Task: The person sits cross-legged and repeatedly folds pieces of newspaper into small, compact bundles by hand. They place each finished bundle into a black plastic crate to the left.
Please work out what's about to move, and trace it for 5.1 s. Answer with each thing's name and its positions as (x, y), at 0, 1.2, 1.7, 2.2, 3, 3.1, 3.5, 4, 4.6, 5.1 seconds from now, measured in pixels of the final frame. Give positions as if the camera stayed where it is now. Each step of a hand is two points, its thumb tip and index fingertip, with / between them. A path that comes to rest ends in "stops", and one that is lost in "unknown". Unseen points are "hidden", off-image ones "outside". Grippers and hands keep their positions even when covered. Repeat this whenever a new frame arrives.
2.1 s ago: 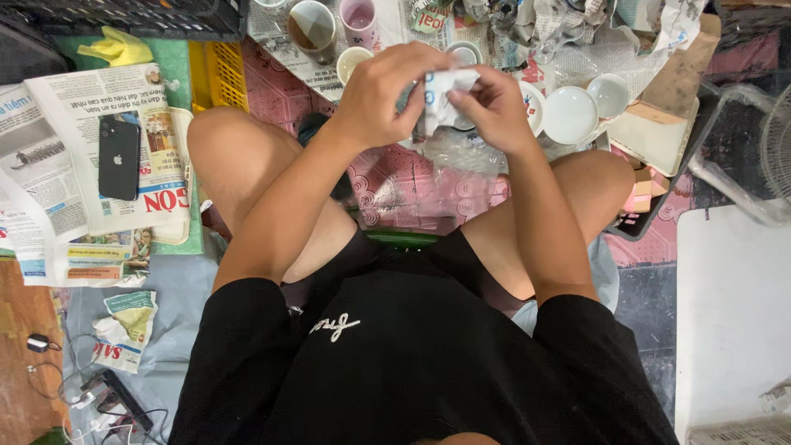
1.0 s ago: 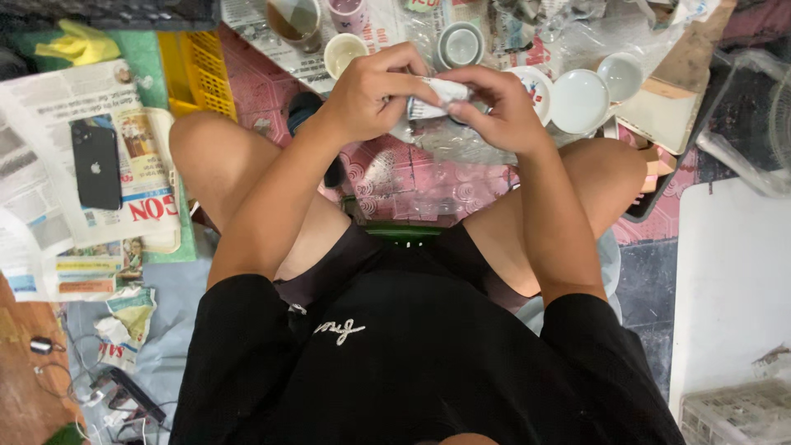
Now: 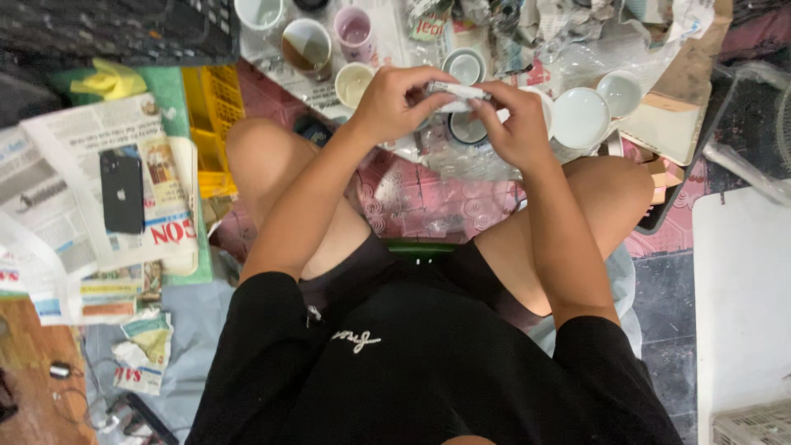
small folded white newspaper bundle: (457, 93) (438, 100) (363, 6) hidden hidden hidden hidden hidden hidden hidden
newspaper sheet with green panel and red headline: (430, 23) (430, 23) (430, 23) (430, 23) (430, 23) (430, 23) outside outside outside outside
pale blue-white saucer: hidden outside outside outside outside outside outside outside (380, 19) (400, 28)
left hand: (446, 100)/(450, 82) (434, 105)/(432, 103) (359, 48)/(361, 22) (385, 44)/(375, 21) (356, 25)/outside (361, 26)/outside (388, 43)/(371, 5) (390, 38)/(388, 19) (358, 45)/(366, 25) (364, 57)/(369, 34)
right hand: (472, 104)/(469, 92) (455, 99)/(458, 105) (372, 27)/outside outside (438, 28)/outside (424, 38)/outside (426, 9)/outside outside (416, 40)/(413, 14) (407, 18)/(417, 23)

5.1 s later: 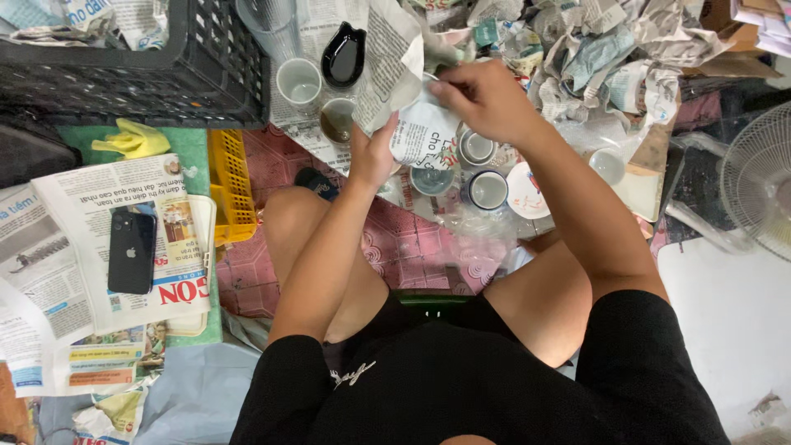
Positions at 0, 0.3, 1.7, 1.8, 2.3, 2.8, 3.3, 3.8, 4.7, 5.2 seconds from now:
newspaper sheet with green panel and red headline: (405, 77) (344, 59) (486, 127) (507, 131) (506, 154) (514, 149) (517, 155) (485, 163) (480, 174) (480, 159)
pale blue-white saucer: (426, 94) (457, 66) (450, 102) stops
left hand: (392, 115)/(396, 97) (339, 96)/(339, 80) (467, 182)/(467, 129) (470, 191)/(471, 128) (443, 145)/(432, 88) (465, 176)/(435, 84) (435, 152)/(434, 121) (415, 136)/(419, 118) (386, 145)/(391, 151) (393, 130)/(381, 121)
right hand: (438, 87)/(443, 92) (485, 44)/(487, 51) (492, 200)/(555, 101) (491, 194)/(553, 122) (525, 171)/(536, 154) (531, 158)/(542, 144) (551, 157)/(564, 147) (551, 149)/(556, 137) (556, 164)/(550, 154) (563, 180)/(544, 162)

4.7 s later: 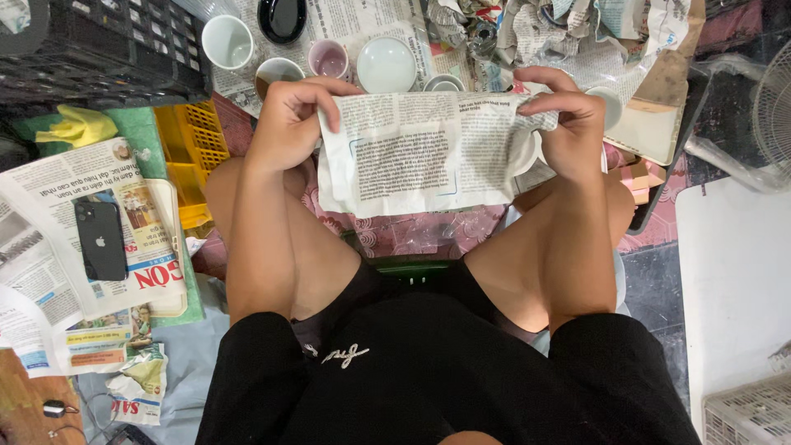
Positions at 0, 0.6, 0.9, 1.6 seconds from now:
newspaper sheet with green panel and red headline: (426, 151) (420, 136) (408, 123) (409, 114)
left hand: (333, 120)/(336, 129) (328, 106)/(313, 97) (323, 87)/(292, 47) (309, 71)/(286, 48)
right hand: (530, 118)/(521, 109) (539, 137)/(513, 119) (530, 150)/(509, 127) (511, 117)/(517, 96)

